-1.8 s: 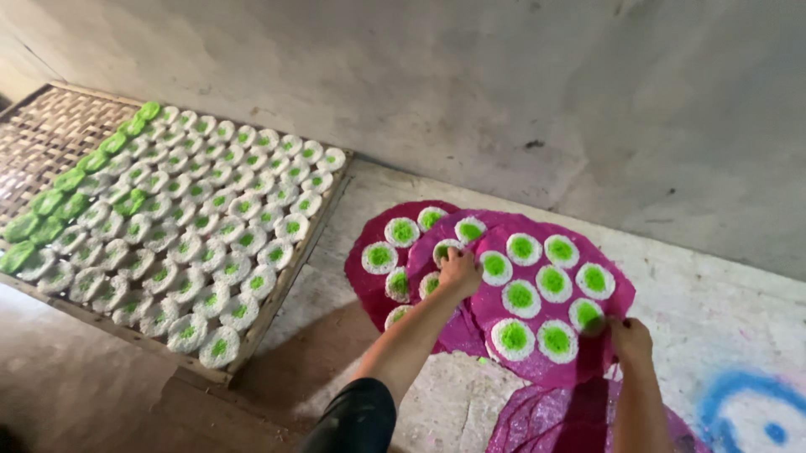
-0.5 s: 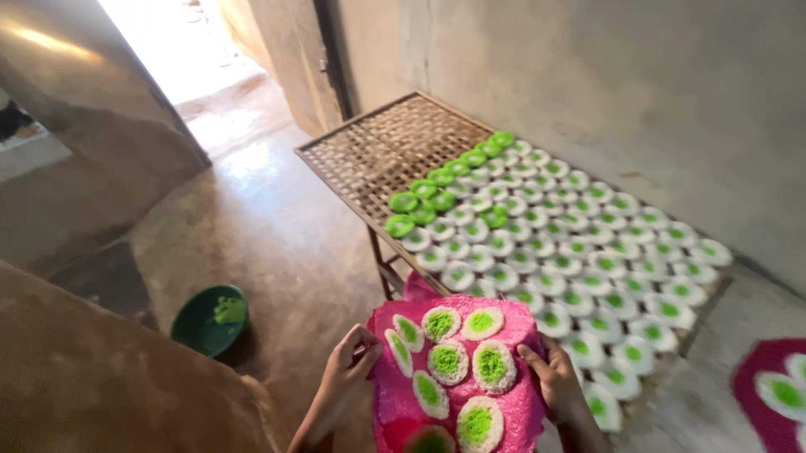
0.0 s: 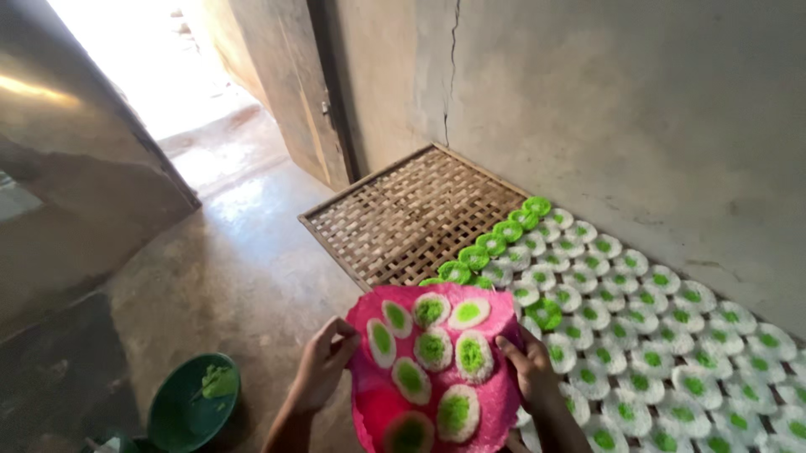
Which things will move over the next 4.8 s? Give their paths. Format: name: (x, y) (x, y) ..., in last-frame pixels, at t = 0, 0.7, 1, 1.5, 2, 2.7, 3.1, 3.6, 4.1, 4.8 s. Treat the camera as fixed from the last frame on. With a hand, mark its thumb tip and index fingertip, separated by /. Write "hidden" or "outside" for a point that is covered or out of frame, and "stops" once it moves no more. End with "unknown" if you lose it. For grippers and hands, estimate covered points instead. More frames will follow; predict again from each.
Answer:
round pink mat: (435, 371) (414, 203) (416, 188) (416, 188) (416, 188) (416, 188) (414, 193) (416, 194) (397, 193) (395, 198)
white cracker with green center: (380, 342) (404, 182) (421, 173) stops
white cracker with green center: (397, 317) (419, 168) (433, 161) (433, 161) (433, 161) (433, 161) (433, 161) (433, 161) (433, 161) (441, 182)
white cracker with green center: (431, 310) (426, 154) (423, 142) stops
white cracker with green center: (433, 349) (422, 197) (426, 188) stops
white cracker with green center: (470, 312) (455, 199) (442, 201) (442, 201) (442, 201) (442, 201) (445, 206) (521, 200) (530, 191) (534, 196)
white cracker with green center: (411, 380) (394, 194) (399, 168) stops
white cracker with green center: (457, 413) (399, 233) (365, 188) stops
white cracker with green center: (474, 356) (429, 216) (417, 217) (427, 226) (419, 301) (426, 308) stops
white cracker with green center: (409, 435) (376, 228) (375, 206) (374, 172) stops
left hand: (355, 340)/(354, 343) (388, 153)/(389, 152) (412, 179)/(418, 177) (430, 234)/(429, 228) (401, 222)/(410, 201) (386, 249)/(401, 244) (379, 240)/(394, 238) (368, 225)/(377, 220) (357, 189)/(371, 181) (438, 194)/(438, 192)
right hand: (502, 343)/(494, 331) (449, 229)/(455, 229) (415, 270)/(427, 273) (416, 264)/(416, 261) (424, 309)/(435, 303) (432, 235)/(441, 228) (448, 225)/(449, 218) (532, 199)/(533, 201) (537, 193)/(544, 185) (453, 194)/(443, 200)

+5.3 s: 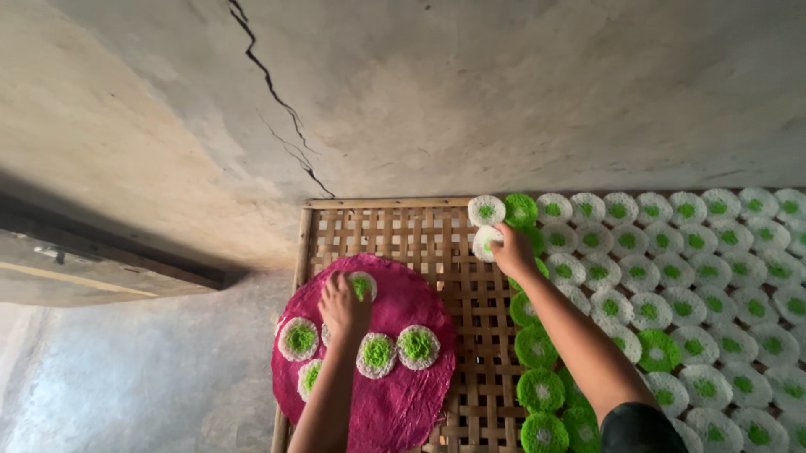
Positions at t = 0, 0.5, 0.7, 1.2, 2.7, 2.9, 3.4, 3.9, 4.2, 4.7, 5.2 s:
white cracker with green center: (360, 287) (370, 286) (440, 295) (489, 278) stops
white cracker with green center: (375, 354) (375, 354) (375, 354) (375, 354) (453, 381) (483, 356) (496, 346) stops
white cracker with green center: (330, 332) (330, 332) (330, 332) (330, 332) (330, 332) (341, 332) (362, 339) (486, 388) (490, 386) (496, 379) (496, 379)
white cracker with green center: (314, 379) (314, 379) (314, 379) (314, 379) (314, 379) (314, 379) (314, 379) (315, 384) (320, 382) (441, 432) (490, 426)
left hand: (366, 287)/(345, 274) (371, 285)/(364, 285) (444, 307)/(438, 291) (414, 358)/(408, 336) (412, 376)/(412, 359) (346, 336)/(332, 310) (363, 349)/(358, 345) (317, 390)/(300, 366) (312, 386)/(303, 376) (367, 413)/(362, 392) (294, 351)/(297, 331)
right hand: (490, 241)/(495, 227) (476, 245)/(483, 227) (452, 277)/(443, 284) (498, 276)/(499, 260) (448, 387)/(443, 374) (486, 358)/(494, 338) (467, 363)/(472, 347) (489, 397)/(495, 381) (496, 402)/(509, 381) (448, 441)/(445, 423) (497, 440)/(506, 415)

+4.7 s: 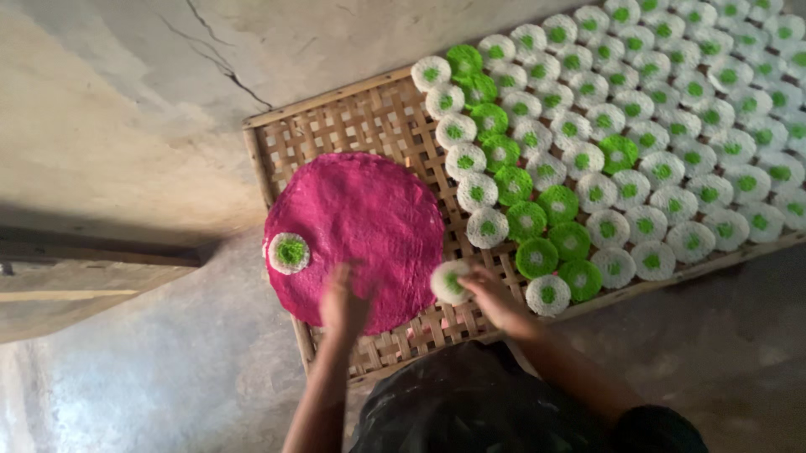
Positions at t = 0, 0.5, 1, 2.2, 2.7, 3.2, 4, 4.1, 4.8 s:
round pink mat: (354, 242) (354, 242) (354, 242) (439, 247) (678, 154) (671, 155) stops
white cracker with green center: (451, 282) (496, 261) (473, 186) stops
white cracker with green center: (288, 252) (295, 251) (455, 299) (487, 220) stops
white cracker with green center: hidden hidden hidden (339, 192) (339, 192) (339, 192) (346, 187) (349, 188) (412, 117)
white cracker with green center: hidden hidden hidden (379, 188) (379, 188) (396, 181) (405, 86) stops
left hand: (376, 281)/(365, 266) (288, 259)/(282, 240) (459, 326)/(451, 289) (459, 301)/(455, 280) (372, 201)/(356, 182) (403, 179)/(391, 186) (339, 181)/(325, 182) (341, 183)/(329, 183) (403, 200)/(387, 181)
right hand: (458, 279)/(451, 270) (500, 262)/(502, 237) (478, 298)/(467, 286) (491, 215)/(490, 196) (804, 135)/(796, 147) (435, 187)/(425, 189) (407, 75)/(404, 61) (411, 76)/(408, 60) (415, 110)/(418, 97)

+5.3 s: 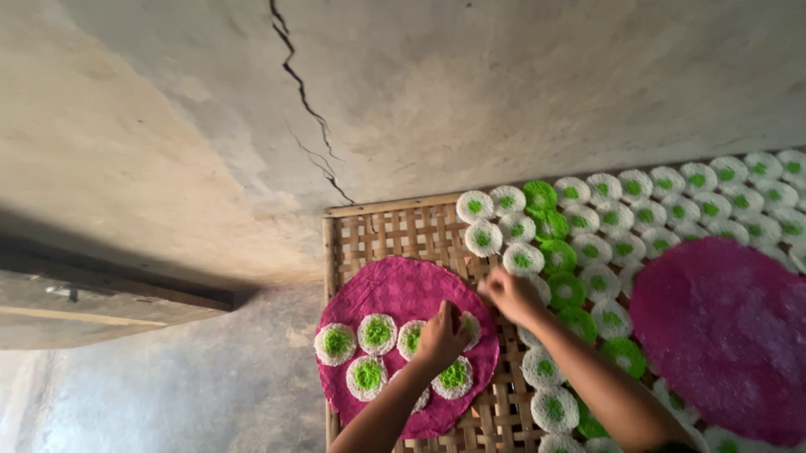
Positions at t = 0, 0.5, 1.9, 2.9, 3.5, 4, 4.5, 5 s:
round pink mat: (408, 346) (408, 346) (408, 346) (396, 341) (383, 348) (391, 321) stops
white cracker with green center: (466, 331) (478, 280) (483, 271) stops
white cracker with green center: (452, 376) (452, 376) (452, 376) (452, 376) (452, 376) (452, 376) (414, 369) (441, 416)
white cracker with green center: (335, 344) (335, 344) (335, 344) (335, 344) (335, 344) (466, 358) (497, 379) (501, 380)
white cracker with green center: (377, 332) (377, 332) (375, 333) (491, 336) stops
white cracker with green center: (413, 338) (419, 341) (486, 309) (489, 300) stops
left hand: (469, 326)/(456, 314) (415, 337)/(412, 309) (368, 338)/(360, 323) (313, 371)/(311, 351) (307, 364)/(311, 351) (318, 302)/(324, 290) (403, 379)/(407, 349) (446, 449)/(440, 414)
right hand: (487, 291)/(495, 293) (484, 279)/(487, 266) (495, 311)/(498, 288) (497, 346)/(501, 330) (362, 365)/(365, 347) (466, 368)/(466, 359) (510, 386)/(517, 384) (448, 427)/(445, 415)

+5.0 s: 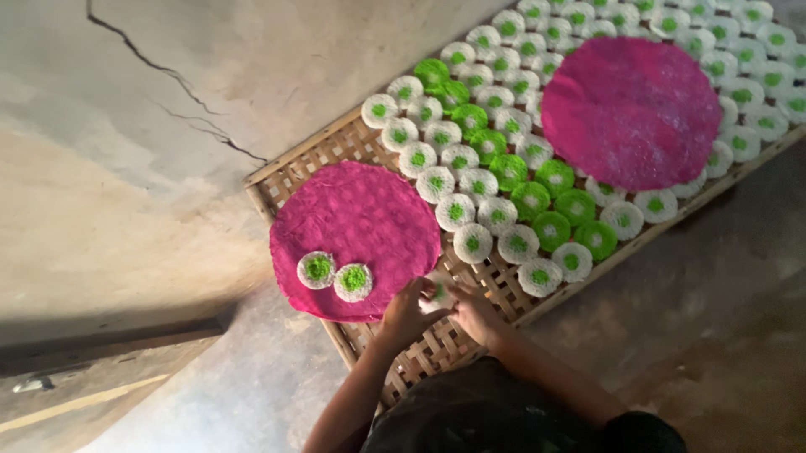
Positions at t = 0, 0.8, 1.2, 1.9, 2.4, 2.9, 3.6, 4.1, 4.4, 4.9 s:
round pink mat: (630, 113) (630, 113) (630, 113) (630, 113) (630, 113) (630, 113) (630, 113) (630, 113) (622, 118) (607, 128)
round pink mat: (355, 240) (355, 240) (355, 240) (367, 248) (364, 292) (365, 294) (356, 258) (571, 108) (603, 120) (617, 111)
white cracker with green center: (436, 296) (500, 268) (492, 269) (492, 269) (492, 269) (492, 269) (492, 269) (492, 269) (492, 269) hidden
white cracker with green center: (353, 281) (373, 289) (489, 312) (509, 297) (509, 297) (509, 297) (509, 297) (509, 297) (509, 297) hidden
white cracker with green center: (316, 268) (316, 268) (316, 268) (316, 268) (364, 197) (352, 134) (334, 129) stops
left hand: (447, 313)/(431, 290) (374, 281)/(366, 275) (422, 307)/(414, 290) (306, 291)/(309, 287) (306, 342)/(311, 332) (307, 339)/(303, 325) (334, 296)/(336, 274) (412, 257)/(402, 246) (438, 300)/(423, 291) (500, 260)/(498, 244)
right hand: (446, 300)/(440, 294) (495, 277)/(504, 258) (495, 315)/(494, 316) (388, 290)/(385, 274) (364, 191)/(366, 190) (352, 124)/(352, 117) (341, 268)/(331, 249) (649, 94)/(653, 93) (688, 104)/(710, 101) (690, 94)/(694, 88)

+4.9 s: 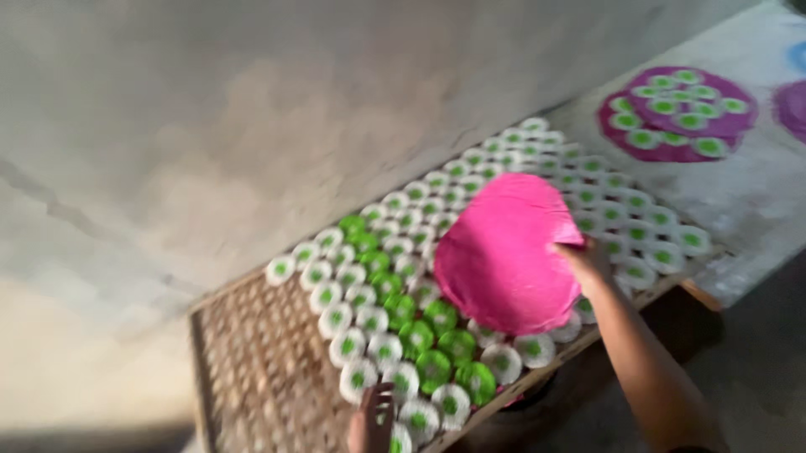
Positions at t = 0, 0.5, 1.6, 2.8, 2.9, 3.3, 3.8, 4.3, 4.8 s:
round pink mat: (504, 267) (642, 318) outside outside outside outside outside outside (788, 28)
round pink mat: (511, 252) (659, 310) outside outside outside outside outside outside (805, 15)
stack of pink mats: (792, 109) (792, 109) (792, 109) (792, 109) (792, 109) (792, 109) outside outside outside
left hand: (392, 401)/(392, 383) (555, 338)/(557, 328) (685, 217)/(680, 209) outside outside outside outside outside/(800, 98) (739, 152)/(728, 145)
right hand: (552, 242)/(558, 237) (709, 272)/(704, 241) outside outside outside outside outside outside outside

